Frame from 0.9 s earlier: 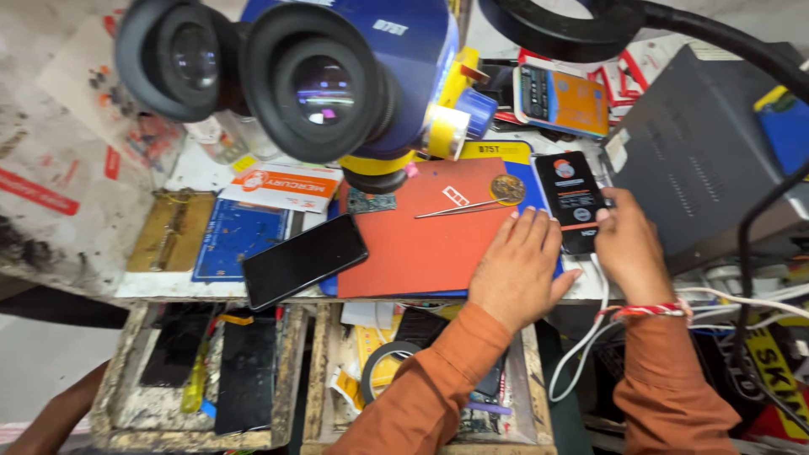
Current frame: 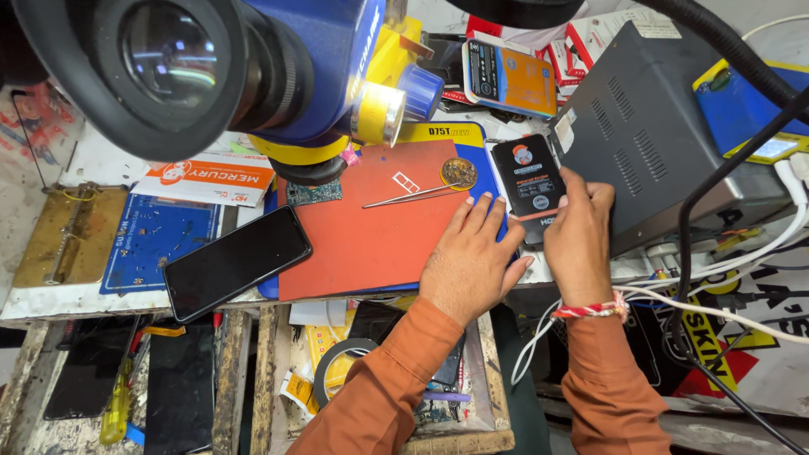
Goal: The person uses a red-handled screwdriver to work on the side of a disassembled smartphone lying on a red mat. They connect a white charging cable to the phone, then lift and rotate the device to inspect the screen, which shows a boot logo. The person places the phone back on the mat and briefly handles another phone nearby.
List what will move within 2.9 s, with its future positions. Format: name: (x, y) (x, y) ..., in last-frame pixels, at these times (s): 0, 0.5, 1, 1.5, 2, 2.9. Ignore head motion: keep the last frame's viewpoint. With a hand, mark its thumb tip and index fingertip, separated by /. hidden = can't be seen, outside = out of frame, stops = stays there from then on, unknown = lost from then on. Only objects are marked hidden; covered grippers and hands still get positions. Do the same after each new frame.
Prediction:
black smartphone with brown back: (238, 263) (238, 263) (238, 263) (243, 261) (232, 287) (402, 378)
left hand: (531, 262)/(514, 223) (531, 263)/(513, 220) (511, 289)/(512, 235) (251, 310)/(209, 233) (243, 336)/(183, 241) (315, 389)/(385, 320)
right hand: (565, 201)/(565, 168) (555, 213)/(557, 174) (517, 224)/(530, 168) (464, 378)/(465, 361) (414, 394)/(407, 360) (423, 424)/(417, 440)

